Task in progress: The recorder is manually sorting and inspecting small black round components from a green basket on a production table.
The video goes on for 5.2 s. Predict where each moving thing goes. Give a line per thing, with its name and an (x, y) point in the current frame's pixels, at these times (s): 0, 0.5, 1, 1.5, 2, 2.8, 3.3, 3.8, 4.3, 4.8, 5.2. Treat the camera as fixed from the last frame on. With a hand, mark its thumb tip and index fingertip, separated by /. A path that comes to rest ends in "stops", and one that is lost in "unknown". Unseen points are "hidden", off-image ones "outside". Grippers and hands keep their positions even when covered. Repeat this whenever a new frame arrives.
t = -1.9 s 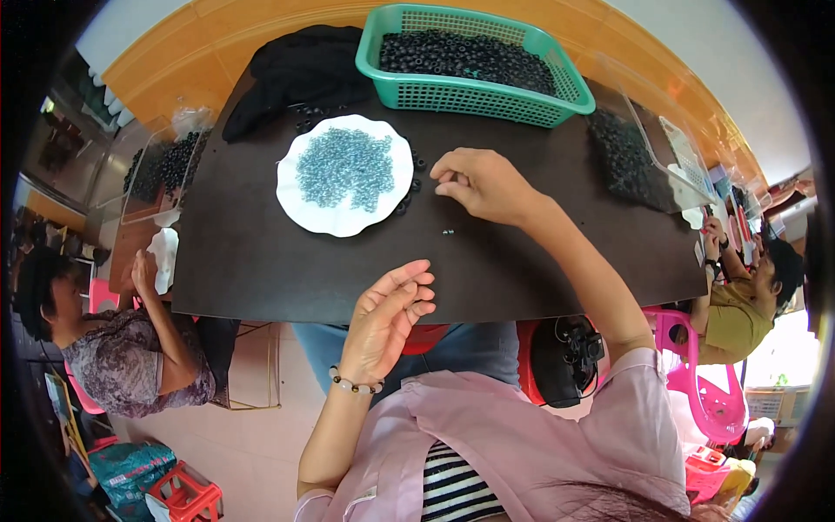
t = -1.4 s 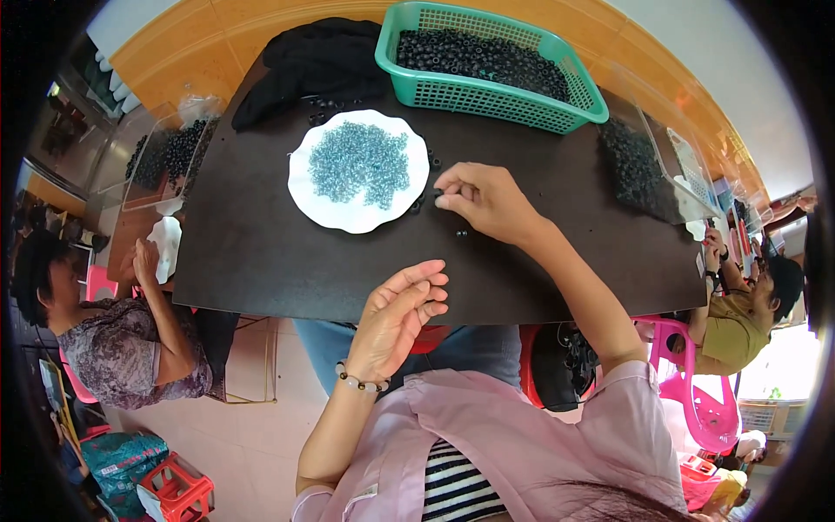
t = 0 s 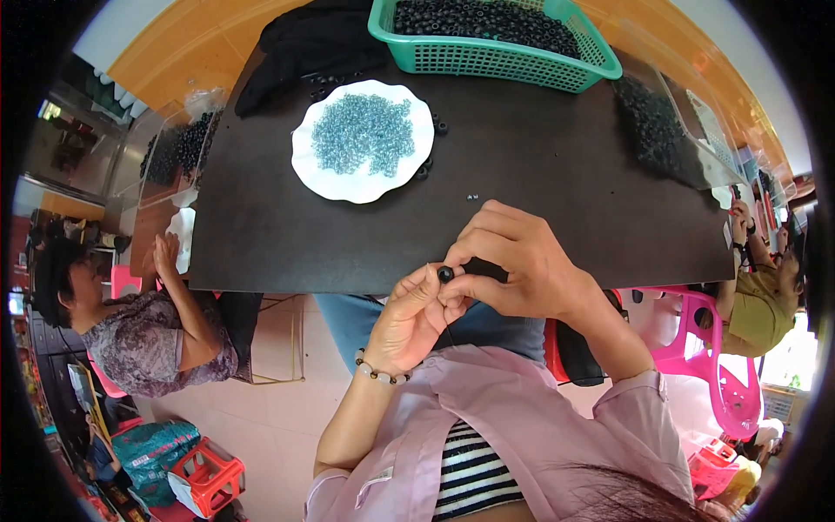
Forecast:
black round plastic housing: (445, 274) (430, 270) (435, 268) (436, 274) (444, 267) (458, 280) (445, 263) (424, 253) (399, 250) (384, 242) (382, 246)
small clear blue bead: (470, 197) (459, 226) (445, 264) (437, 272) hidden hidden hidden hidden hidden hidden hidden
small clear blue bead: (476, 197) hidden hidden hidden (445, 264) (446, 263) (446, 262) (426, 253) hidden hidden hidden
left hand: (427, 268)/(455, 272) (409, 262)/(436, 274) (415, 261)/(440, 272) (414, 263)/(442, 272) (420, 259)/(448, 268) (437, 274)/(462, 284) (423, 256)/(454, 260) (404, 254)/(433, 249) (379, 248)/(402, 249) (370, 241)/(391, 244) (368, 246)/(394, 252)
right hand: (462, 278)/(465, 257) (475, 200)/(475, 190) (453, 253)/(434, 233) (450, 265)/(433, 242) (455, 256)/(437, 237) (466, 275)/(448, 248) (448, 275)/(436, 253) (443, 245)/(427, 223) (508, 38)/(508, 38) (515, 33)/(505, 31) (527, 36)/(517, 19)

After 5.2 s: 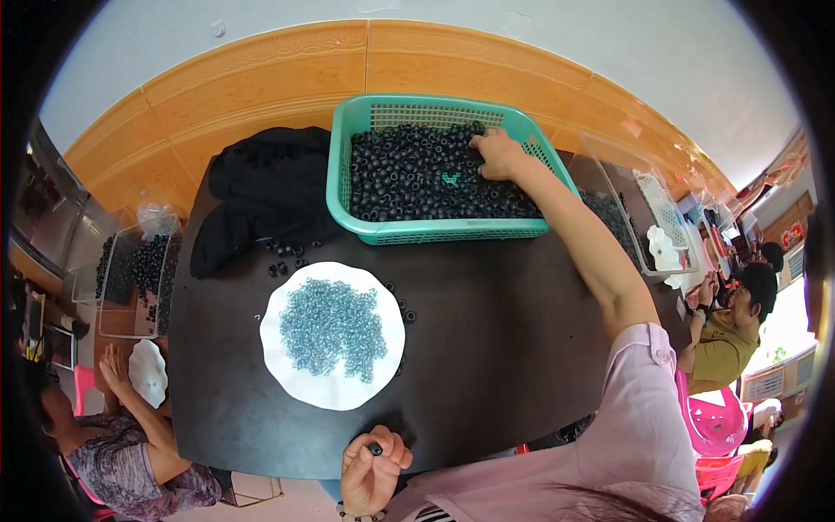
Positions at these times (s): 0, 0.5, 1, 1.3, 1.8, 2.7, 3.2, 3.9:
right hand: (486, 163)/(476, 142) (468, 163)/(461, 158) (493, 159)/(479, 151) (472, 186)/(488, 181) (490, 199)/(485, 209) (482, 186)/(465, 177) (464, 198)/(451, 188) (450, 202)/(437, 180)

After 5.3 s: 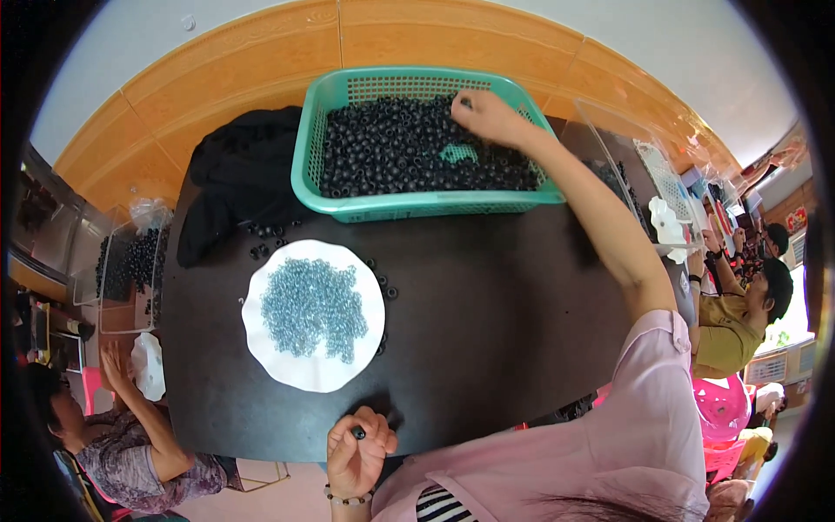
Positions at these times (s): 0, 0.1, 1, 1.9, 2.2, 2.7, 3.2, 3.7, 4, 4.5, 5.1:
handful of black round components: (466, 103) (474, 96) (458, 301) (457, 287) stops
right hand: (455, 113)/(458, 112) (460, 107)/(462, 111) (450, 326)/(448, 278) (502, 249)/(489, 243) (483, 140)/(477, 139) (462, 136)/(437, 131) (459, 146)/(446, 140) (445, 145)/(430, 141) (433, 155)/(426, 140) (427, 155)/(418, 138) (428, 158)/(425, 143)

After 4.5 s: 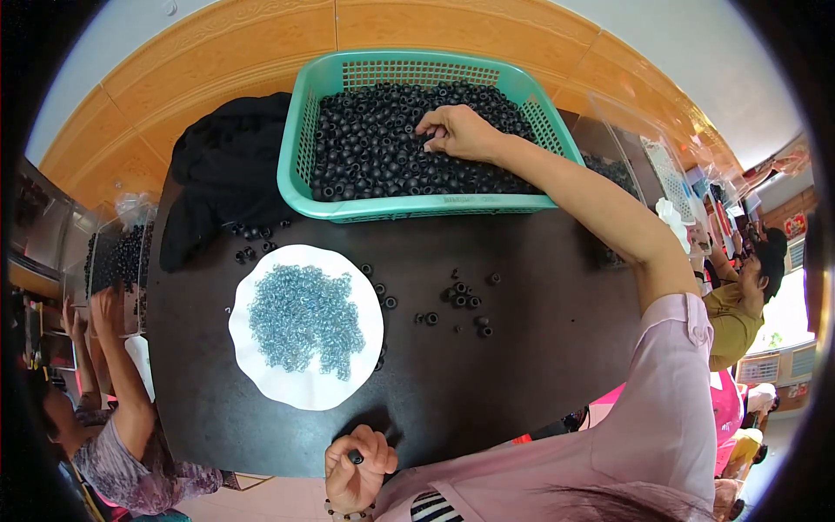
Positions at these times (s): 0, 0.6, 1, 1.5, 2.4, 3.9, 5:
black round plastic housing: (355, 457) (355, 457) (355, 456) (355, 455) (356, 453) (364, 439) (361, 430)
few small black plugs: hidden hidden hidden hidden (441, 132) (438, 358) (435, 365)
left hand: (342, 459)/(366, 454) (342, 459)/(366, 455) (340, 458)/(367, 453) (338, 457)/(367, 452) (343, 456)/(368, 452) (351, 442)/(373, 441) (345, 433)/(370, 429)
right hand: (427, 149)/(417, 130) (428, 151)/(424, 135) (430, 153)/(429, 136) (437, 153)/(436, 139) (437, 150)/(437, 136) (457, 350)/(438, 330) (448, 346)/(441, 342)

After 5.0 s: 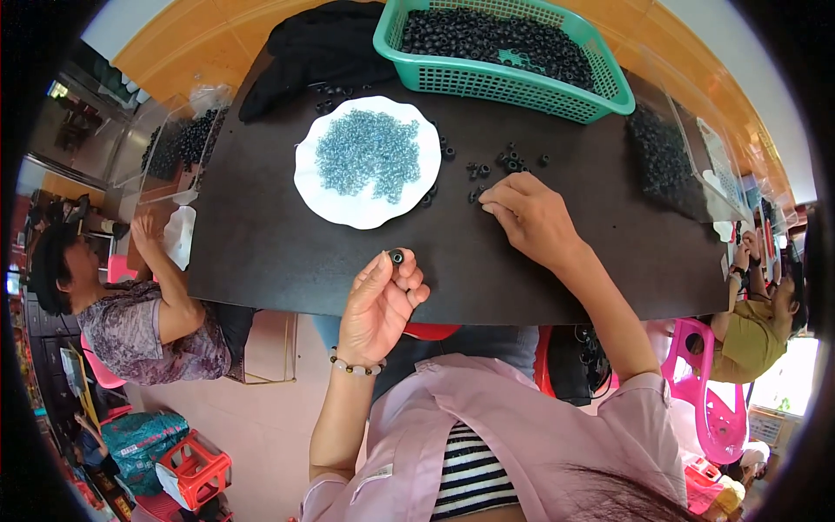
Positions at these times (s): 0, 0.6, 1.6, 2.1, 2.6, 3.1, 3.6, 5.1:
black round plastic housing: (397, 256) (406, 261) (426, 299) (416, 295) (409, 302) (404, 296) (408, 297) (452, 314)
small black plug: hidden hidden (493, 208) (493, 208) (493, 208) (488, 208) (478, 222) (462, 319)
left hand: (380, 255)/(406, 257) (388, 259)/(417, 258) (410, 298)/(438, 296) (400, 294)/(426, 295) (392, 300)/(417, 300) (388, 296)/(415, 296) (390, 295)/(419, 296) (433, 313)/(454, 320)
right hand: (495, 207)/(490, 200) (477, 245)/(474, 214) (465, 303)/(460, 283) outside/(486, 499) (526, 217)/(517, 206) (504, 207)/(498, 203) (495, 221)/(488, 216) (470, 325)/(473, 306)

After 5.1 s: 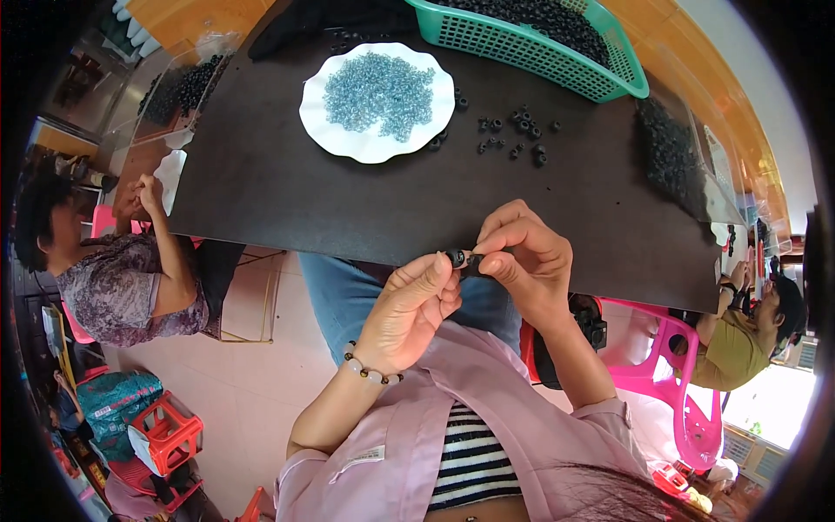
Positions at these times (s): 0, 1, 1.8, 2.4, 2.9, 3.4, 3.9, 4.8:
black round plastic housing: (455, 258) (454, 265) (459, 295) (489, 252) (511, 219) hidden hidden hidden
left hand: (435, 255)/(457, 266) (443, 267)/(458, 265) (455, 301)/(460, 292) (472, 358)/(481, 335) (488, 209)/(506, 228) (444, 222)/(459, 194) (450, 224)/(466, 200) (455, 214)/(474, 207)
right hand: (477, 268)/(479, 251) (465, 272)/(473, 257) (482, 315)/(441, 283) (486, 384)/(461, 350) (518, 236)/(492, 209) (709, 140)/(711, 123) (594, 141)/(593, 129) (549, 156)/(550, 134)

